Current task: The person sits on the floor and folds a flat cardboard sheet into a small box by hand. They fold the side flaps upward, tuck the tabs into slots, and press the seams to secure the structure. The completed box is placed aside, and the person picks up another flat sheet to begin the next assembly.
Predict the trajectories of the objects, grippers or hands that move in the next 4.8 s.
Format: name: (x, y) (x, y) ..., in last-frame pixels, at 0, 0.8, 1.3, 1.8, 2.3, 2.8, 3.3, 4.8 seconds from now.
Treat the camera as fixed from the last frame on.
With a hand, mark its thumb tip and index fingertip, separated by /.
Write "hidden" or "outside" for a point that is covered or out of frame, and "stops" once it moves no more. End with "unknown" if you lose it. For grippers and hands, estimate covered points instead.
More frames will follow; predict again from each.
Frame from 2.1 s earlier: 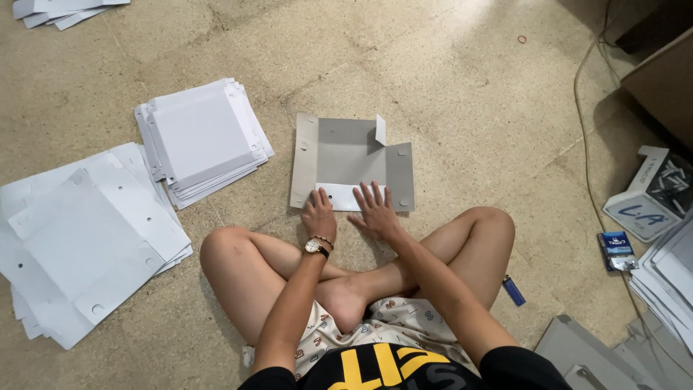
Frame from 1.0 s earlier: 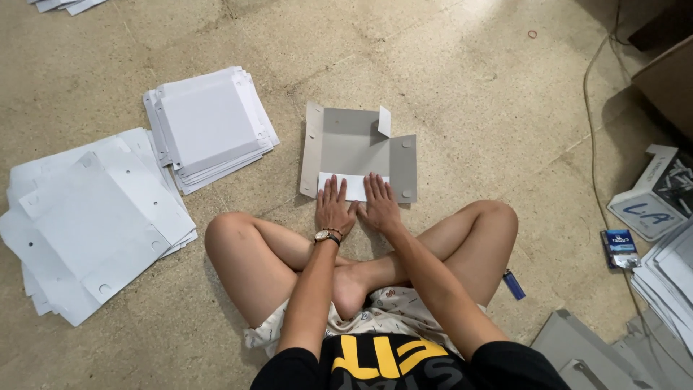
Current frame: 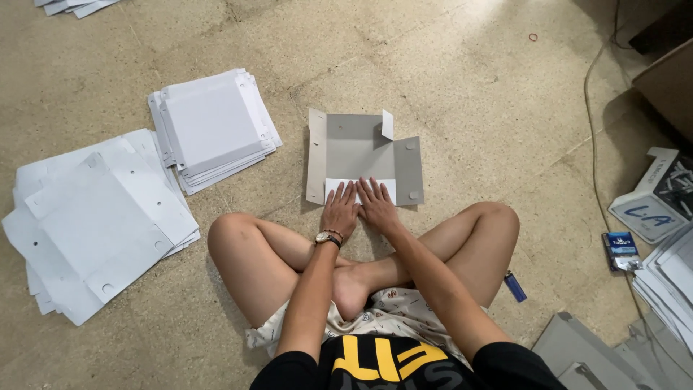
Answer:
grey and white cardboard box sheet: (361, 158) (359, 158) (359, 158) (356, 159) (358, 158) (359, 157) (359, 158) (340, 169)
left hand: (359, 204)/(356, 186) (359, 201)/(343, 180) (360, 203)/(347, 181) (359, 202)/(348, 181) (363, 202)/(351, 183) (363, 200)/(347, 180) (363, 202)/(356, 184) (343, 202)/(326, 187)
right hand: (354, 206)/(356, 183) (354, 207)/(379, 179) (357, 206)/(374, 179) (357, 206)/(374, 179) (356, 205)/(364, 182) (356, 204)/(365, 181) (353, 207)/(358, 184) (388, 185)/(401, 172)

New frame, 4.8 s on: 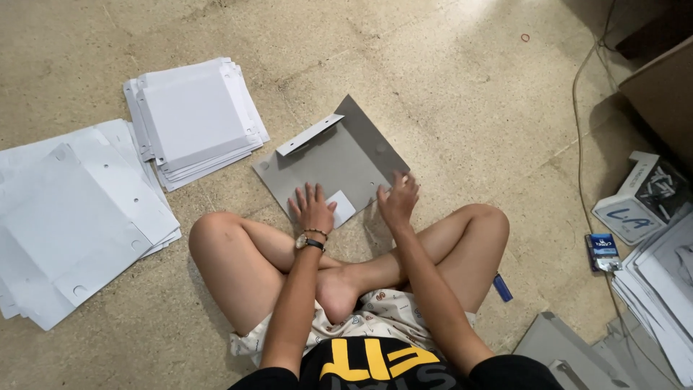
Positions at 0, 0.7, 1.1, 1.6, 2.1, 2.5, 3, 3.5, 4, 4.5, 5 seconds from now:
grey and white cardboard box sheet: (332, 168) (339, 166) (339, 166) (341, 164) (339, 167) (337, 163) (337, 163) (338, 162) (342, 161) stops
left hand: (335, 202)/(318, 186) (334, 210)/(317, 199) (339, 220)/(316, 202) (315, 208)/(322, 199) (324, 188)/(306, 175) (326, 195)/(313, 172) (338, 198)/(338, 179) (340, 196)/(328, 178) (339, 198)/(331, 178) (338, 198)/(332, 177) (334, 204)/(336, 178)
right hand: (382, 186)/(395, 173) (361, 205)/(367, 197) (355, 223)/(365, 197) (375, 215)/(369, 198) (372, 195)/(376, 173) (359, 197)/(368, 163) (338, 208)/(355, 180) (341, 203)/(357, 179) stops

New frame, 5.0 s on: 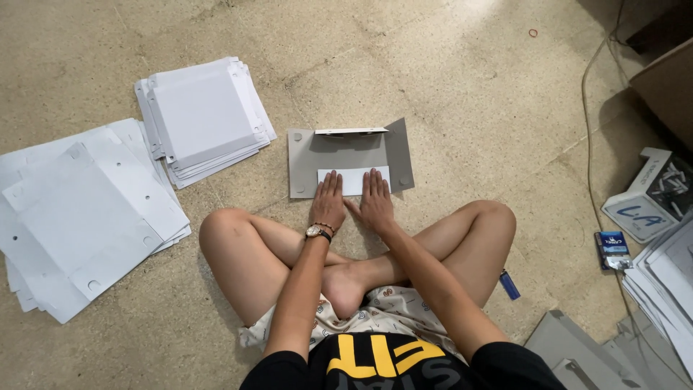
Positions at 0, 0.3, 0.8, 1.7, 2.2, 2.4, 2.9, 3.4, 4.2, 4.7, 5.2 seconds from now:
grey and white cardboard box sheet: (351, 159) (350, 160) (351, 160) (351, 161) (350, 162) (352, 162) (351, 166) (356, 184) stops
left hand: (338, 201)/(341, 176) (339, 201)/(345, 178) (341, 197)/(336, 175) (341, 199)/(342, 177) (343, 199)/(340, 176) (345, 198)/(333, 171) (340, 193)/(330, 192) (319, 193)/(318, 187) (347, 156)/(322, 166) (324, 163)/(309, 171) (307, 198)/(283, 187)
right hand: (341, 202)/(366, 176) (342, 202)/(362, 175) (342, 200)/(364, 176) (344, 202)/(362, 176) (344, 202)/(362, 176) (346, 201)/(366, 173) (373, 187)/(387, 180) (383, 187)/(396, 188) (376, 154)/(389, 154) (383, 157)/(397, 155) (400, 197)/(421, 187)

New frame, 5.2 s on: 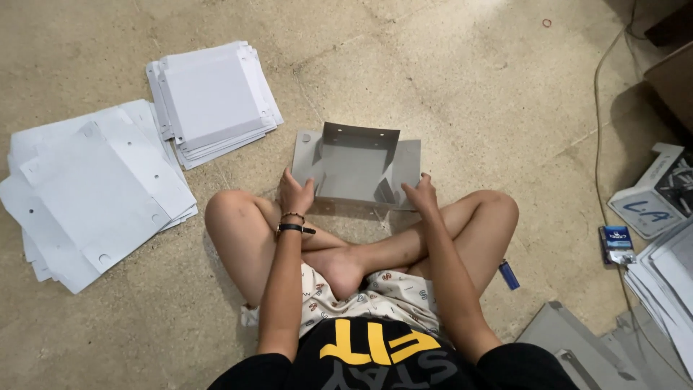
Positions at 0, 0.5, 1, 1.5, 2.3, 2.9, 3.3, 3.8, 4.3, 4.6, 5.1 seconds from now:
grey and white cardboard box sheet: (356, 170) (356, 154) (356, 153) (356, 151) (356, 150) (356, 149) (356, 149) (356, 150) (350, 152) (344, 149) (327, 140)
left hand: (310, 180)/(287, 169) (321, 172)/(313, 161) (328, 173)/(312, 159) (329, 172)/(311, 157) (332, 176)/(312, 161) (339, 183)/(323, 164) (334, 179)/(312, 159) (335, 182)/(317, 161) (326, 174)/(293, 150) (367, 184)/(364, 175) (359, 174)/(355, 166)
right hand: (402, 183)/(424, 174) (391, 166)/(402, 158) (390, 173)/(404, 159) (390, 172)/(403, 160) (393, 171)/(406, 159) (380, 182)/(392, 164) (386, 176)/(399, 162) (386, 176)/(397, 161) (395, 171)/(399, 169) (390, 174)/(391, 176) (373, 163)/(372, 163)

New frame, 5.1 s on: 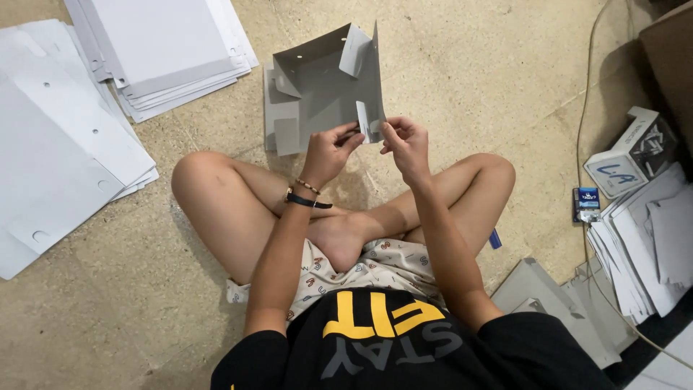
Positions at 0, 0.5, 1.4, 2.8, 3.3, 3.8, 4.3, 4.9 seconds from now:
grey and white cardboard box sheet: (327, 91) (314, 90) (307, 94) (344, 90) (357, 79) (331, 101) (334, 98) (327, 93)
left hand: (366, 135)/(359, 124) (360, 134)/(354, 121) (349, 125)/(351, 114) (354, 109)/(342, 95) (352, 115)/(349, 96) (363, 129)/(361, 118) (365, 131)/(365, 113) (373, 143)/(370, 106)
right hand: (381, 122)/(378, 121) (365, 126)/(369, 126) (354, 144)/(358, 124) (360, 146)/(383, 131) (376, 120)/(381, 112) (373, 120)/(378, 116) (373, 119)/(378, 114) (371, 131)/(374, 102)

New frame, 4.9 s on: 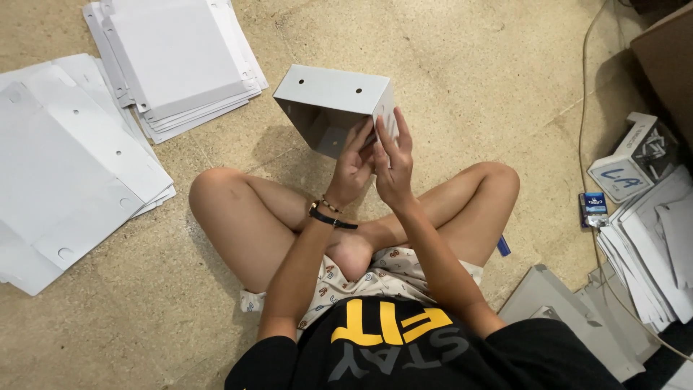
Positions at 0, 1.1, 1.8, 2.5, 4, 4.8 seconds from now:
grey and white cardboard box sheet: (336, 110) (369, 114) (364, 116) (358, 118) (372, 120) (370, 119)
left hand: (380, 155)/(375, 120) (346, 154)/(347, 156) (356, 165)/(359, 140) (358, 162)/(351, 138) (364, 159)/(359, 137) (365, 157)/(354, 135)
right hand: (377, 144)/(379, 117) (393, 161)/(391, 160) (354, 165)/(359, 138) (357, 165)/(373, 137) (367, 162)/(374, 136) (369, 163)/(375, 134)

